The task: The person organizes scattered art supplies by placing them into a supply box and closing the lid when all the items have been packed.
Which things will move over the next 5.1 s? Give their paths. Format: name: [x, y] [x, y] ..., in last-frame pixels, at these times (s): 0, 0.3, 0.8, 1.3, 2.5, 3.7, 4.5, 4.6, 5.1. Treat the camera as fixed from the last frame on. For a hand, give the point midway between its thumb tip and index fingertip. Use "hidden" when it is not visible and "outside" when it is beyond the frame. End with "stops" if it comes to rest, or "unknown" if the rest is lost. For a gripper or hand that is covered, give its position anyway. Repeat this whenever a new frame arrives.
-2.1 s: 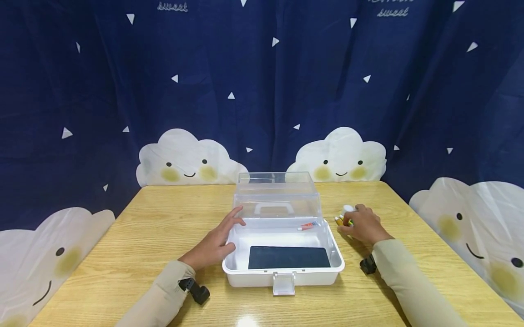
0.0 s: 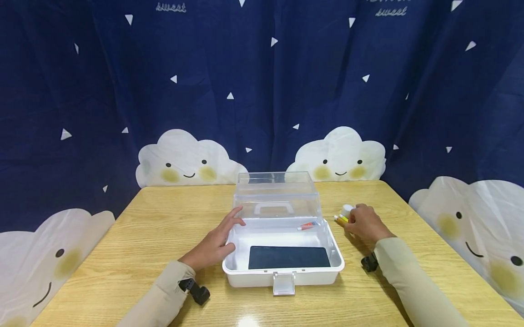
orange marker pen: [341, 223] [341, 221] [341, 219] [339, 215] [334, 206] [327, 208] [323, 210] stops
right hand: [351, 226] [351, 225] [350, 223] [348, 219] [341, 210] [334, 212] [332, 212] [331, 212] [327, 212]

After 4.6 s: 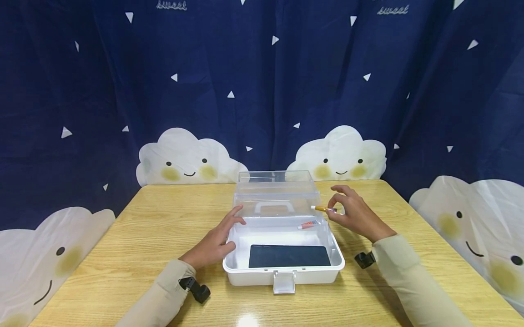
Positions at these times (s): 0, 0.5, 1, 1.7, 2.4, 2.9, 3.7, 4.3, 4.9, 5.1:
orange marker pen: [323, 209] [319, 210] [314, 212] [310, 215] [307, 219] stops
right hand: [332, 211] [328, 212] [321, 214] [317, 217] [314, 220] stops

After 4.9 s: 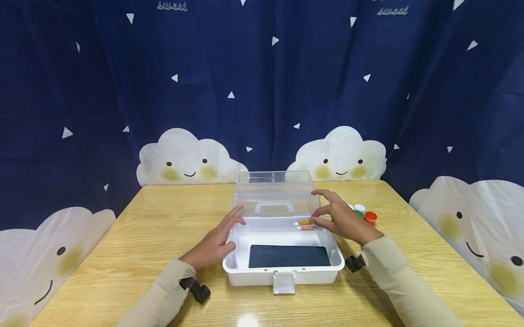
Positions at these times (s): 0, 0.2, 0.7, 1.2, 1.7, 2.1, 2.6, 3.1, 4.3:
right hand: [313, 221] [312, 221] [313, 220] [314, 218] [323, 211] [328, 209] [334, 208] [340, 211] [347, 214]

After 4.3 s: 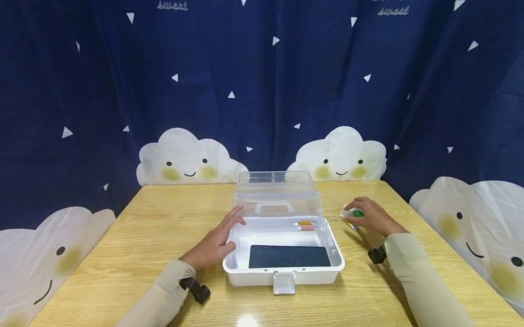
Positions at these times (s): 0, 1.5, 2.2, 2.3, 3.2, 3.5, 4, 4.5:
right hand: [347, 215] [347, 217] [348, 224] stops

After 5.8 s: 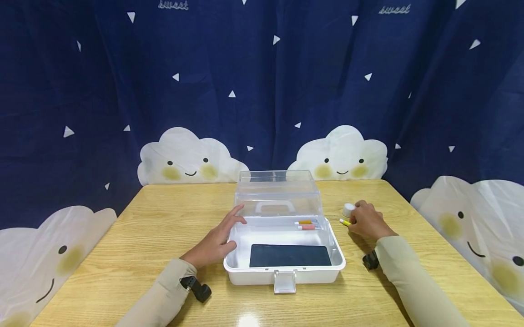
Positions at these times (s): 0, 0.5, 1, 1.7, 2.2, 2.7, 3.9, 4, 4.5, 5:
yellow marker pen: [347, 223] [347, 223] [346, 220] [343, 212] [339, 208] [337, 206] [328, 205] [327, 205] [323, 207] [320, 210]
right hand: [352, 226] [352, 226] [352, 223] [349, 215] [345, 210] [342, 207] [333, 207] [333, 207] [328, 209] [325, 213]

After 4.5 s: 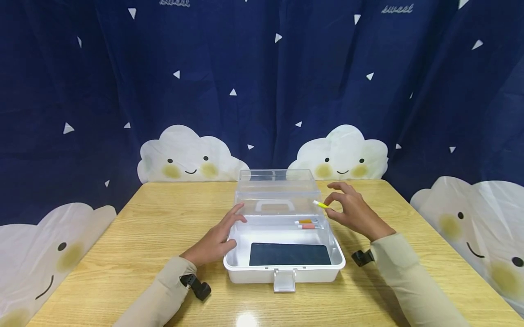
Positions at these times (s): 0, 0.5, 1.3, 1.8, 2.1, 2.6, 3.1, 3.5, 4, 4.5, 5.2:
yellow marker pen: [323, 206] [321, 210] [316, 214] [315, 215] [314, 215] [314, 215] [312, 214] [311, 214] stops
right hand: [328, 209] [325, 212] [320, 216] stops

